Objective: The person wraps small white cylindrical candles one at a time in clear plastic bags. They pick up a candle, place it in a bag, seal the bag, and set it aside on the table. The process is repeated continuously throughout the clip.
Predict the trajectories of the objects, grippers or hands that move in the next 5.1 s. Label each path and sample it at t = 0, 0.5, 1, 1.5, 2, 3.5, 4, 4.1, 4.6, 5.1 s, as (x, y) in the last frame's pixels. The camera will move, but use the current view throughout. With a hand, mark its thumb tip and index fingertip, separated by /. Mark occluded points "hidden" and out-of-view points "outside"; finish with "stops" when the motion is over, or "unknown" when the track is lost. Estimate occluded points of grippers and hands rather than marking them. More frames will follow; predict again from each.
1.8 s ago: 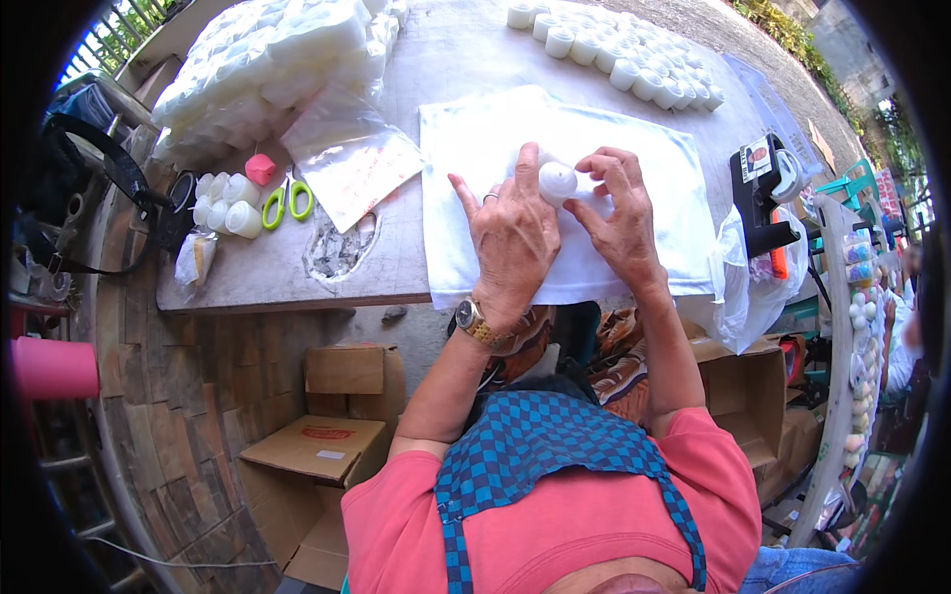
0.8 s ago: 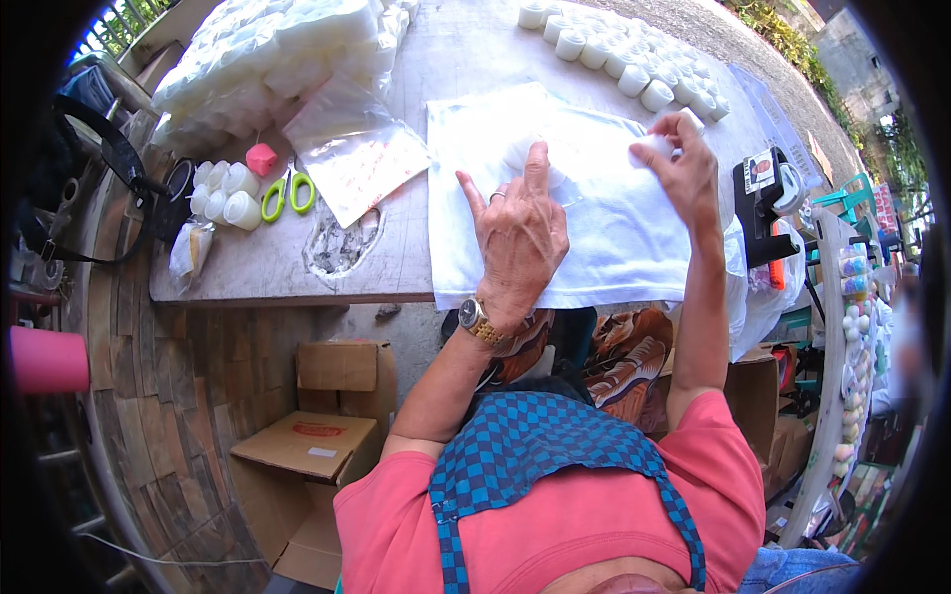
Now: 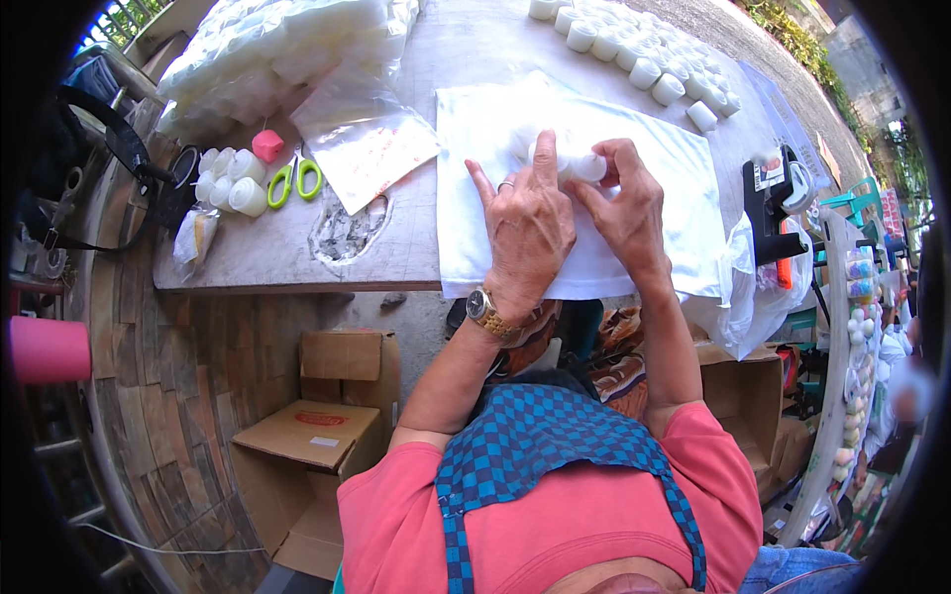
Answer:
clear plastic bag: (553, 157) (577, 174) (573, 167) (561, 151) (575, 158) (556, 155) (576, 177) (582, 177) (580, 185) (553, 178)
small white candle: (701, 116) (701, 116) (709, 111) (702, 108) (599, 220) (571, 176) hidden hidden hidden hidden
left hand: (555, 191)/(545, 129) (569, 212)/(591, 155) (557, 210)/(572, 151) (580, 202)/(579, 142) (582, 189)/(573, 137) (551, 220)/(556, 159) (571, 225)/(564, 151) (573, 209)/(581, 140) (567, 194)/(587, 149) (535, 200)/(517, 189)
right hand: (578, 186)/(598, 154) (595, 201)/(610, 185) (679, 114)/(690, 97) (701, 113)/(711, 96) (604, 216)/(614, 188) (564, 185)/(574, 167) (595, 205)/(608, 178) (594, 201)/(606, 189) (587, 216)/(596, 218) (578, 191)/(599, 193)

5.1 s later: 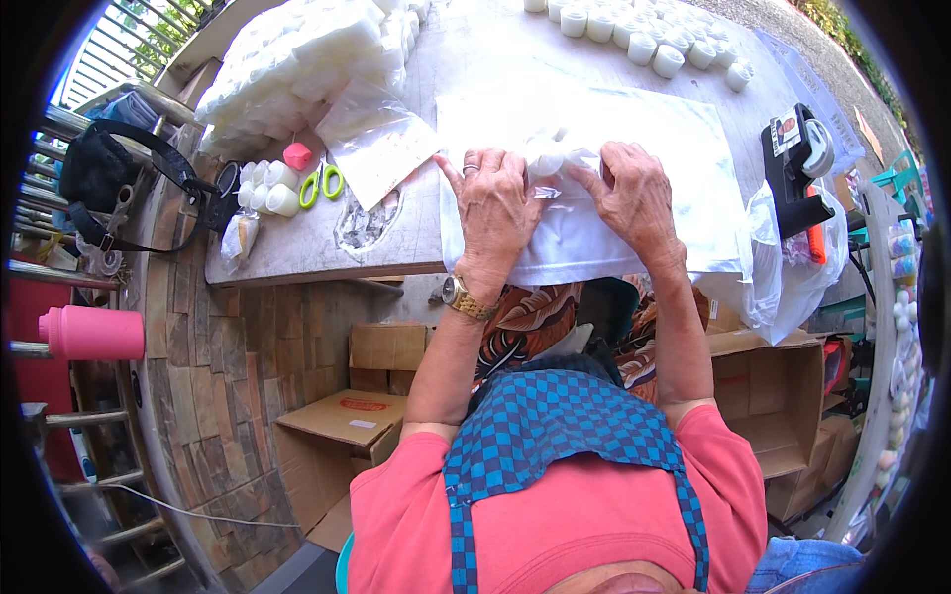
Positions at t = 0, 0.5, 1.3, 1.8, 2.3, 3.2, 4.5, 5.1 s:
clear plastic bag: (553, 160) (559, 159) (633, 212) (614, 213) (599, 218) (589, 228) (611, 181) (612, 183)
left hand: (539, 184)/(519, 174) (545, 167)/(524, 190) (604, 242)/(583, 186) (613, 245)/(585, 196) (595, 244)/(605, 186) (589, 244)/(600, 201) (595, 220)/(607, 217) (602, 223)/(604, 225)
right hand: (578, 171)/(601, 171) (582, 160)/(598, 175) (714, 166)/(700, 152) (674, 199)/(644, 184) (626, 237)/(622, 197) (591, 259)/(592, 239) (615, 120)/(610, 115) (618, 151)/(614, 138)

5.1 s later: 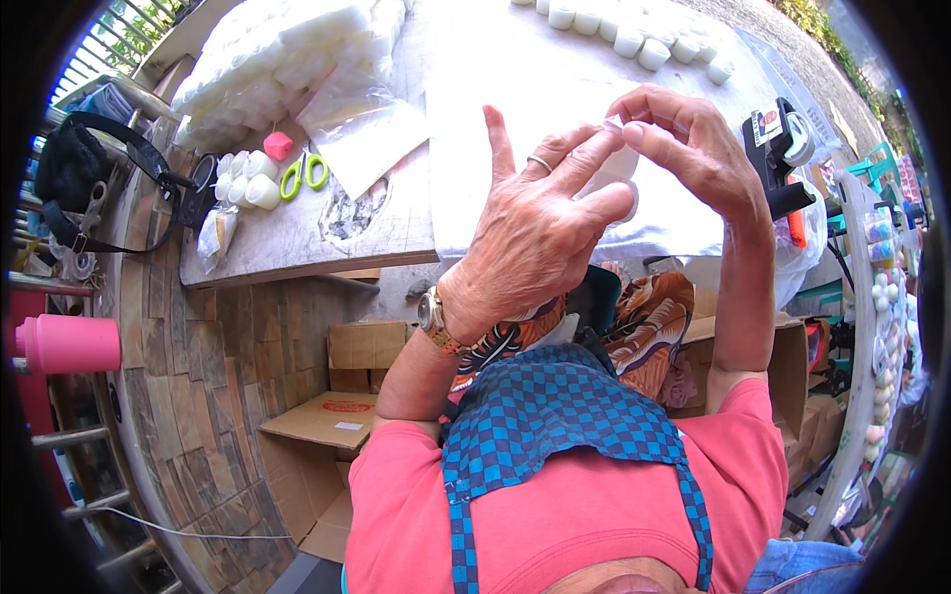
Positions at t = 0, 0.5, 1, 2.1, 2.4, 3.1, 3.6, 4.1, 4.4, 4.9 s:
clear plastic bag: (614, 166) (612, 165) (614, 168) (604, 174) (612, 178) (606, 184) (607, 181) (594, 180) (597, 172) (615, 177)
left hand: (604, 205)/(606, 207) (597, 202)/(612, 209) (600, 205)/(616, 210) (590, 190)/(609, 182) (597, 188)/(611, 178) (606, 214)/(598, 176) (608, 202)/(602, 181) (605, 193)/(604, 158) (603, 191)/(596, 144) (631, 191)/(612, 144)
right hand: (620, 136)/(613, 124) (622, 106)/(609, 103) (617, 119)/(615, 116) (634, 151)/(615, 132) (643, 195)/(644, 150) (610, 205)/(620, 192) (616, 192)/(629, 193) (618, 184)/(627, 184) (617, 186)/(609, 137) (645, 182)/(630, 141)

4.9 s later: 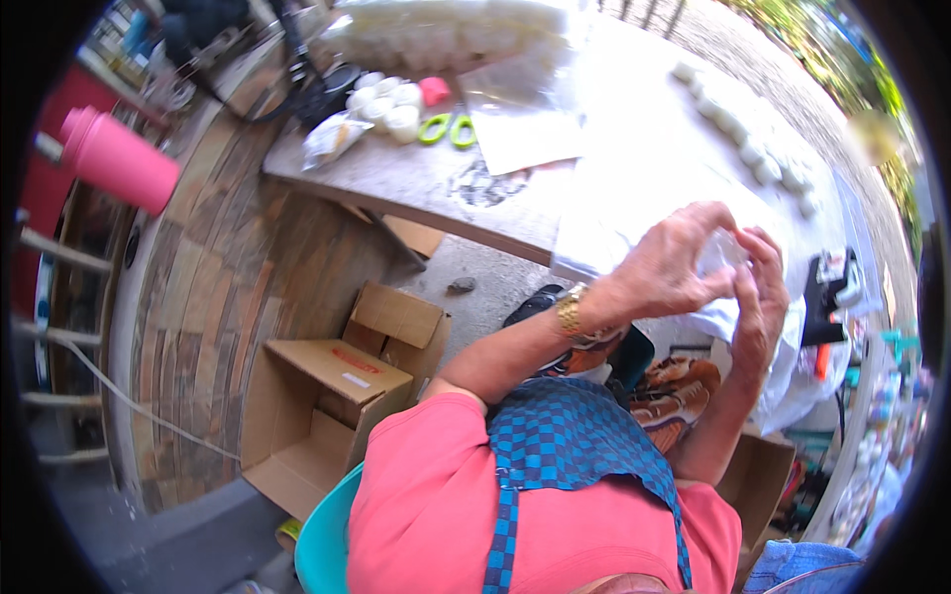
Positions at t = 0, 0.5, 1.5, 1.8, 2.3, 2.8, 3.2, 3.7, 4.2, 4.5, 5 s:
clear plastic bag: (719, 258) (707, 210) (708, 238) (703, 233) (700, 235) (699, 237) (700, 237) (714, 252) (716, 259) (712, 274) (714, 282)
strip of clear tape: hidden hidden (853, 316) (832, 362) (815, 351) (816, 349) (804, 367) (782, 253) (763, 201) (759, 251) (759, 269)
left hand: (731, 274)/(729, 232) (719, 224)/(715, 190) (718, 229)/(719, 194) (709, 224)/(710, 190) (706, 221)/(708, 187) (708, 223)/(708, 186) (712, 229)/(708, 189) (722, 262)/(721, 215) (729, 279)/(730, 233) (731, 300)/(737, 262) (734, 305)/(737, 265)
right hand: (738, 272)/(739, 236) (717, 221)/(723, 190) (853, 310)/(861, 309) (828, 370)/(838, 355) (808, 367)/(820, 343) (808, 364)/(819, 342) (800, 387)/(805, 361) (795, 267)/(775, 251) (790, 203)/(754, 189) (788, 250)/(753, 243) (788, 266)/(756, 259)

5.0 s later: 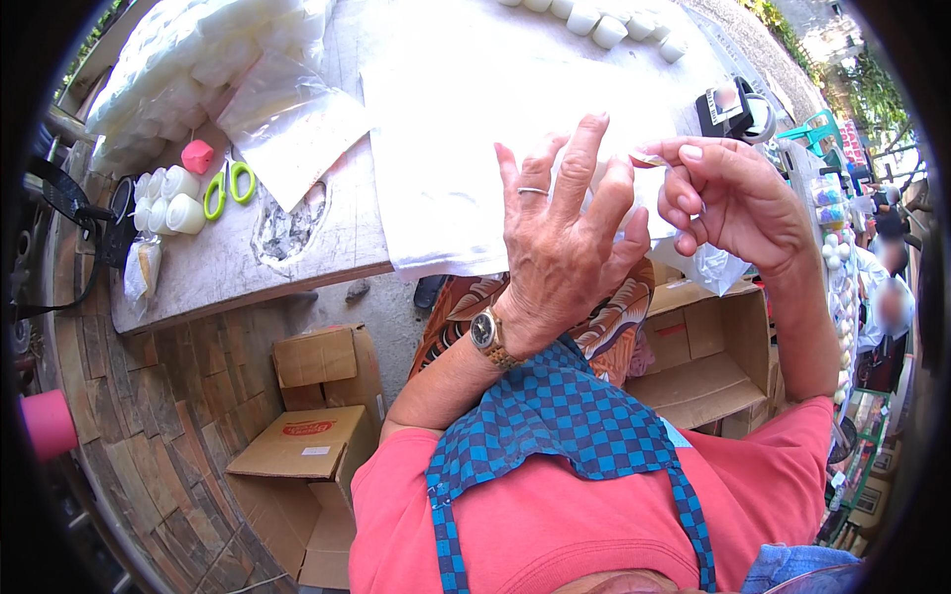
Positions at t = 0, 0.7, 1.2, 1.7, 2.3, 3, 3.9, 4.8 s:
clear plastic bag: (597, 196) (576, 163) (565, 153) (568, 147) (560, 134) (551, 170) (578, 149) (595, 158)
strip of clear tape: (649, 159) (653, 177) (615, 182) (614, 168) hidden hidden hidden hidden
left hand: (634, 210)/(619, 166) (603, 174)/(571, 120) (596, 163)/(556, 107) (609, 165)/(560, 89) (585, 153)/(544, 73) (549, 86)/(492, 71) (543, 78)/(517, 81) (585, 141)/(567, 97)
right hand: (688, 144)/(641, 148) (659, 182)/(659, 151) (616, 189)/(638, 175) (607, 164)/(627, 177) (573, 157)/(575, 168) (585, 189)/(585, 182) (634, 134)/(653, 149) (644, 153)/(661, 161)

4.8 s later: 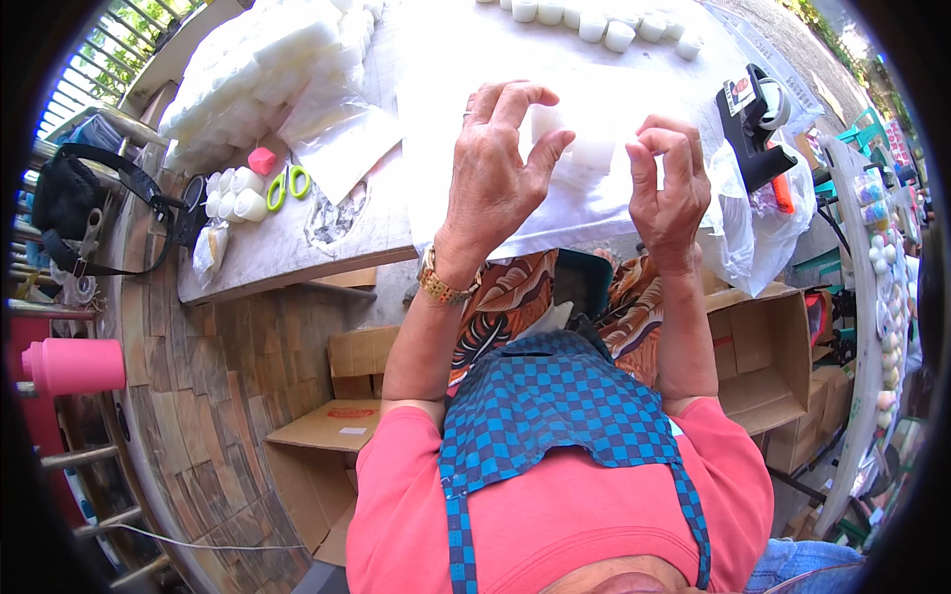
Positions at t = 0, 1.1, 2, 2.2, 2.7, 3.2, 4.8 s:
clear plastic bag: (580, 148) (572, 157) (563, 164) (562, 163) (562, 162) (563, 161) (560, 173)
left hand: (570, 135)/(549, 98) (586, 172)/(564, 99) (568, 171)/(555, 114) (572, 178)/(559, 108) (574, 182)/(562, 105) (581, 172)/(564, 107) (578, 166)/(564, 121)
right hand: (625, 138)/(643, 144) (609, 130)/(623, 134) (583, 156)/(584, 115) (600, 155)/(583, 120) (598, 156)/(586, 149) (584, 135)/(585, 134) (587, 153)/(593, 141)

